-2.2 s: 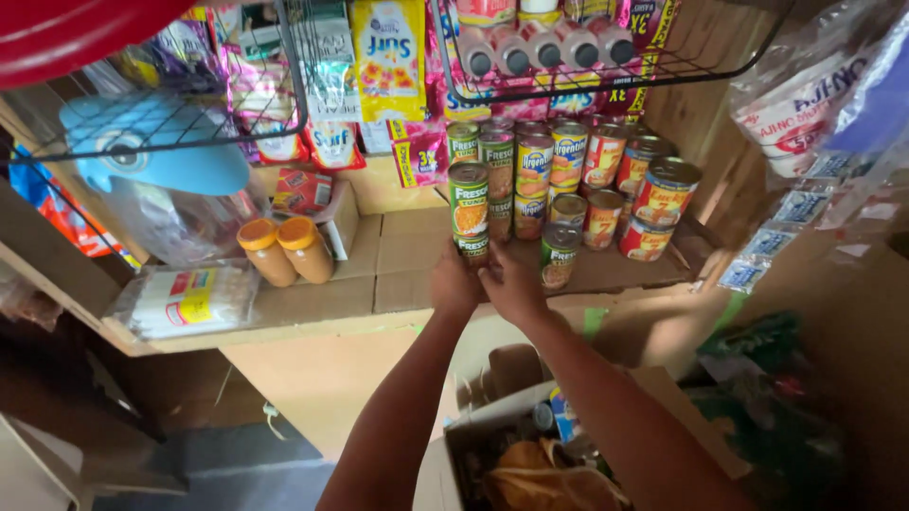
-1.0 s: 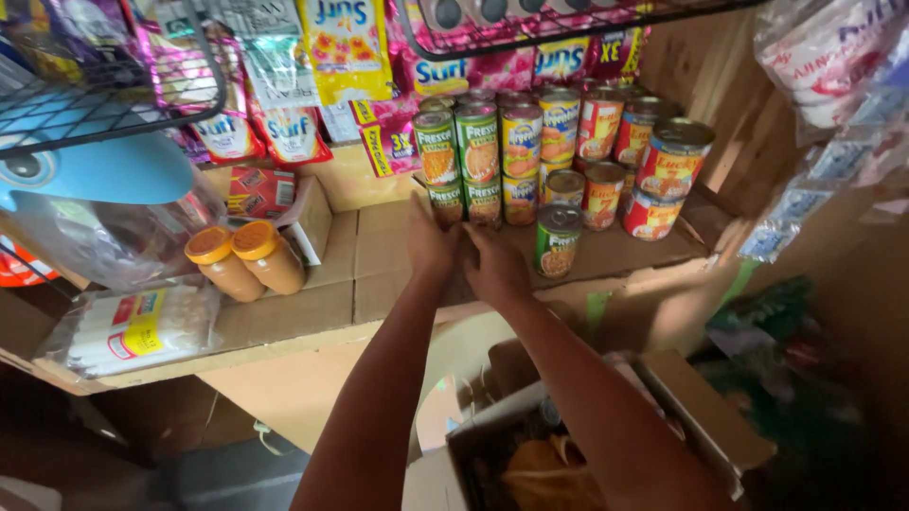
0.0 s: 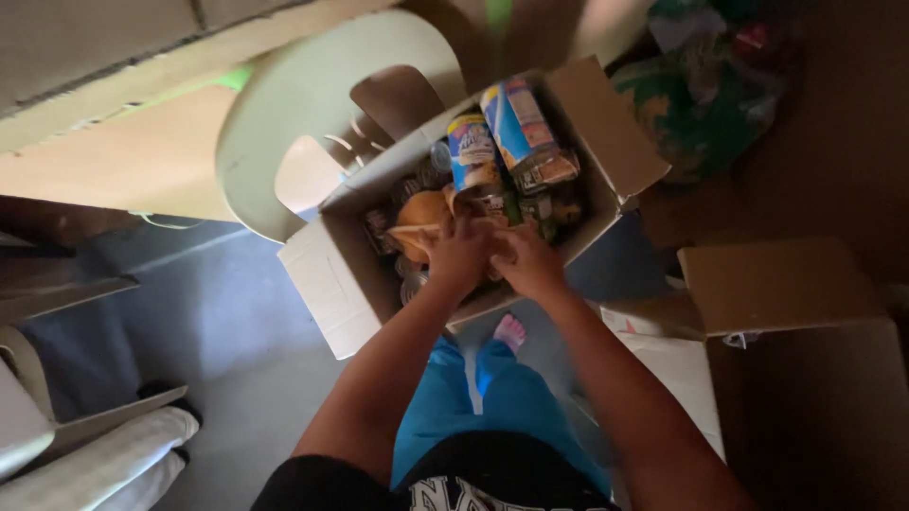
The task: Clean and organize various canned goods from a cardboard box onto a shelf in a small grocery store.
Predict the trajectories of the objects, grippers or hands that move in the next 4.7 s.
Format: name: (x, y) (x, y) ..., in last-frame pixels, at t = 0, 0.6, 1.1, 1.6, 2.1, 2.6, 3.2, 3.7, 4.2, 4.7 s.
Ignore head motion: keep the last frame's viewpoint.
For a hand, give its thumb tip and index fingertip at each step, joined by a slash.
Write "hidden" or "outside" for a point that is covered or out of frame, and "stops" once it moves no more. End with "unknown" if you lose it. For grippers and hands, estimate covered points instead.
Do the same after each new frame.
orange cloth: (426, 223) (527, 263) (524, 229) (521, 229) (517, 231) (524, 240) (541, 230) (544, 228) (549, 208) (561, 191)
blue Angel milk can with yellow rim: (472, 153) (472, 153) (467, 153) (434, 179) (382, 214) stops
green can with white label panel: hidden hidden hidden hidden hidden hidden hidden (492, 208) (451, 225) (451, 225)
left hand: (485, 261)/(490, 228) (523, 231)/(523, 212) (515, 195)/(485, 123) (449, 200)/(431, 179) (389, 216)/(373, 197) (529, 188)/(531, 148) (535, 190)/(524, 158) (519, 214)/(489, 186) (545, 168)/(541, 143) (560, 141)/(551, 114)
right hand: (494, 256)/(499, 233) (534, 233)/(528, 214) (510, 250)/(516, 223) (511, 249)/(514, 226) (512, 251)/(512, 230) (509, 242)/(522, 217) (536, 221)/(544, 206) (540, 216)/(546, 203) (546, 204)/(546, 179) (548, 216)/(550, 186)

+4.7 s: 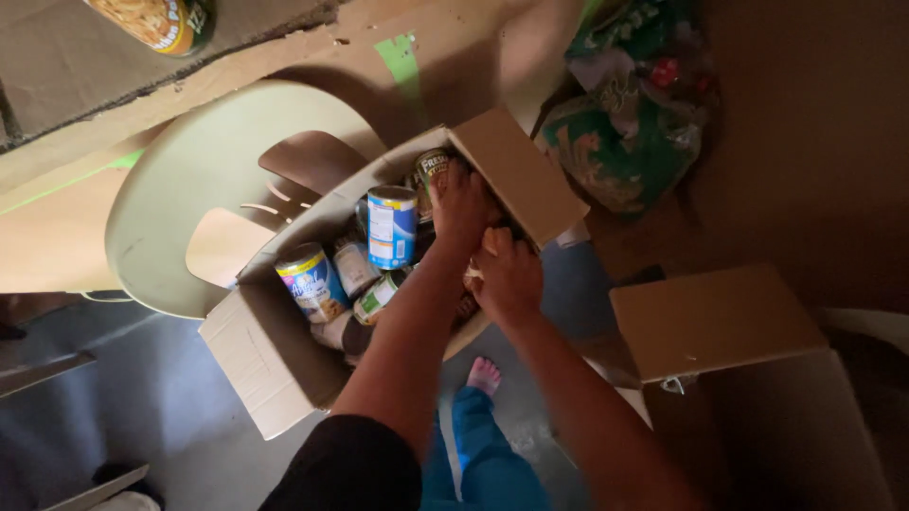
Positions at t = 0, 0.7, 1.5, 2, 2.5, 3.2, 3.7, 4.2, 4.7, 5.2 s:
green Fresca tuna can: (159, 21) (159, 21) (159, 21) (159, 21) (159, 21) (159, 21) (159, 21) outside outside outside
orange cloth: (486, 255) (430, 308) (371, 262) (285, 290) (310, 276) (379, 303) stops
yellow Argentina meat can: hidden hidden (282, 387) (207, 398) (1, 483) (115, 268) (164, 67) outside outside outside
left hand: (489, 201)/(478, 176) (437, 341)/(423, 300) (336, 421)/(232, 322) (254, 428)/(248, 358) (95, 477)/outside (30, 246)/(102, 203) (30, 8)/outside outside outside outside
right hand: (476, 282)/(474, 252) (430, 332)/(438, 304) (309, 329)/(312, 299) (188, 392)/(174, 344) (144, 370)/(146, 327) (240, 313)/(247, 224) (143, 131)/(145, 25) outside outside outside

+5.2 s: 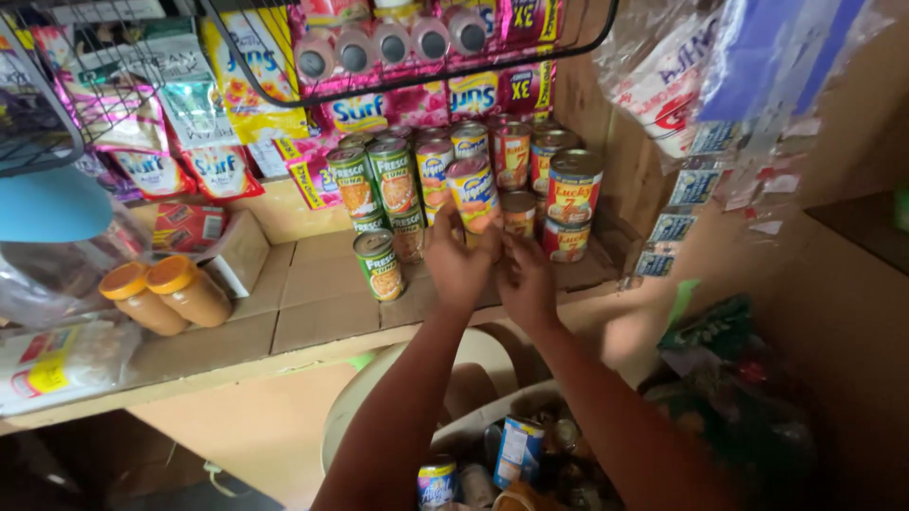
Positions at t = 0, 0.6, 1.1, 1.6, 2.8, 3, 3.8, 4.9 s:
orange cloth: (523, 500) (523, 500) (523, 500) (523, 500) (612, 510) outside (577, 473) (446, 477)
green Fresca tuna can: hidden hidden hidden hidden hidden hidden outside (415, 502)
left hand: (491, 224)/(456, 202) (502, 210)/(459, 192) (502, 209)/(464, 202) (507, 379)/(504, 373) outside/(556, 487) outside/(559, 487) (557, 509)/(540, 465) outside/(426, 465)
right hand: (502, 266)/(498, 227) (492, 268)/(502, 222) (482, 277)/(506, 225) (517, 380)/(516, 354) (594, 509)/(603, 482) outside/(596, 485) (575, 486)/(580, 471) (415, 503)/(422, 464)

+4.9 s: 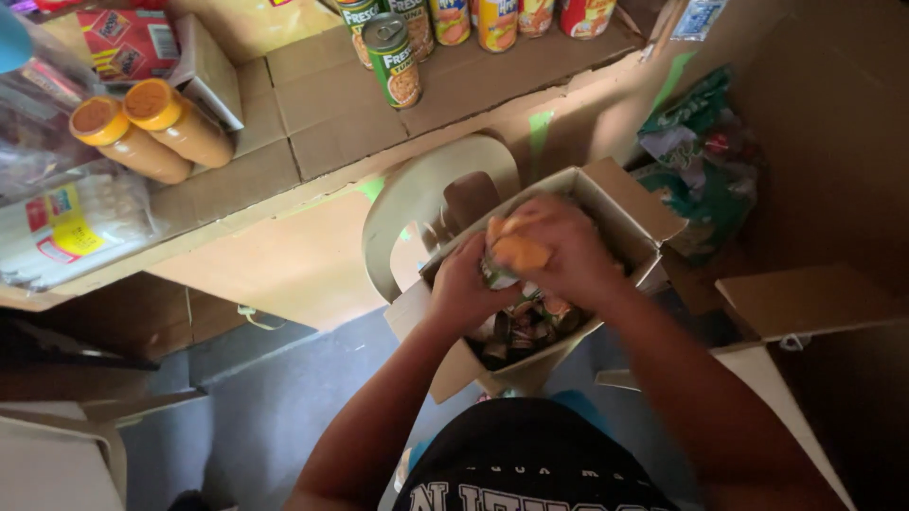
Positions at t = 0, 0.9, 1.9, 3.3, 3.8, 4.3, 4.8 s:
green Fresca tuna can: (393, 62) (393, 62) (393, 62) (391, 70) (403, 56) (353, 72) (311, 36)
orange cloth: (517, 247) (529, 234) (528, 286) stops
green Fresca tuna can: (498, 270) (507, 258) (477, 132) outside outside outside outside
left hand: (522, 288)/(502, 238) (518, 260)/(485, 229) (416, 105)/(383, 80) (400, 89)/(361, 50) (407, 74)/(371, 37) (351, 92)/(322, 57) (316, 60)/(291, 38)
right hand: (507, 266)/(508, 233) (538, 228)/(510, 229) (470, 179)/(464, 144) (397, 72)/(407, 26) (405, 60)/(419, 16) (363, 76)/(365, 33) (340, 86)/(326, 44)

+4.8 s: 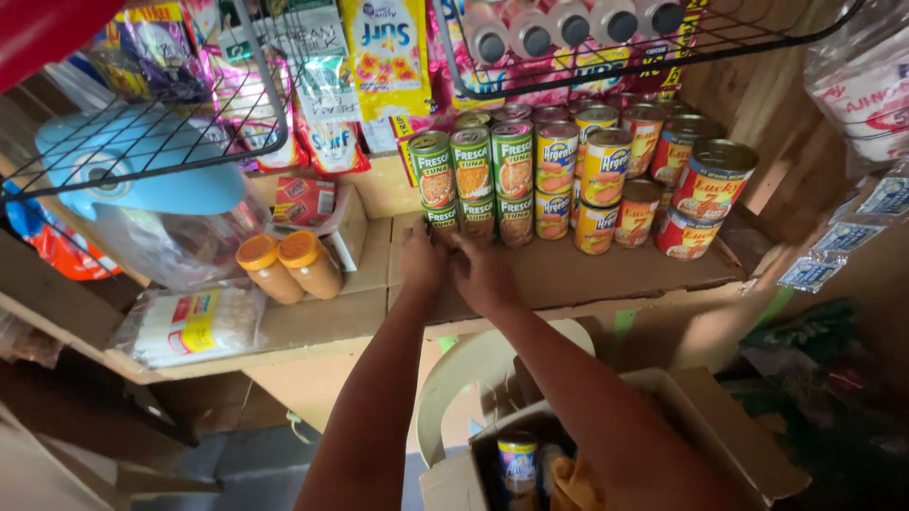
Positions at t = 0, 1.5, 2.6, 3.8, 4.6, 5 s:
green Fresca tuna can: (443, 224) hidden hidden (461, 258) stops
orange cloth: (571, 483) (592, 492) (680, 510) (647, 452) (642, 380) (540, 467)
green Fresca tuna can: (433, 170) hidden hidden (459, 231) stops
green Fresca tuna can: hidden hidden hidden (617, 506) outside (559, 478)
left hand: (440, 236)/(426, 217) outside/(603, 475) outside (604, 478)/(608, 454) outside outside/(578, 478)
right hand: (455, 265)/(454, 234) outside/(601, 508) outside/(678, 494) (686, 447)/(653, 423) (604, 446)/(639, 412) (536, 507)/(560, 469)

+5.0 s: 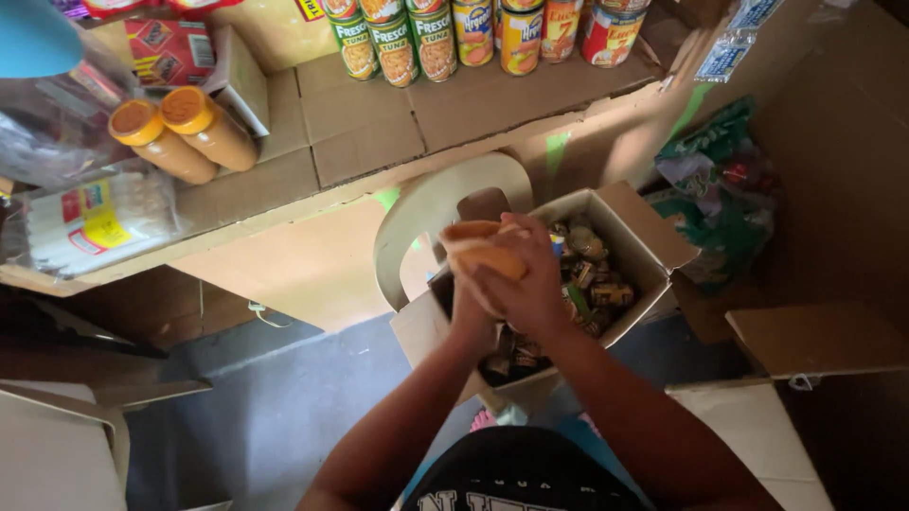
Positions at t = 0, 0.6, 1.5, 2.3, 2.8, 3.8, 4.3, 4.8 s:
orange cloth: (483, 255) (522, 295) (522, 295) (616, 259) (617, 274) (543, 265) (508, 256) (540, 280)
green Fresca tuna can: (494, 243) (482, 200) (449, 86) stops
green Fresca tuna can: hidden hidden hidden hidden hidden hidden (491, 286) (497, 303)
left hand: (507, 272)/(511, 243) (485, 199)/(472, 182) (488, 184)/(465, 155) (617, 282)/(601, 237) (560, 295)/(558, 275) (501, 233)/(552, 232) (534, 310)/(519, 262) (528, 328)/(517, 269)
right hand: (476, 268)/(494, 235) (503, 235)/(517, 190) (500, 158)/(511, 124) (627, 262)/(612, 249) (616, 280)/(625, 262) (525, 308)/(531, 271) (507, 297)/(517, 257) (537, 311)/(543, 273)

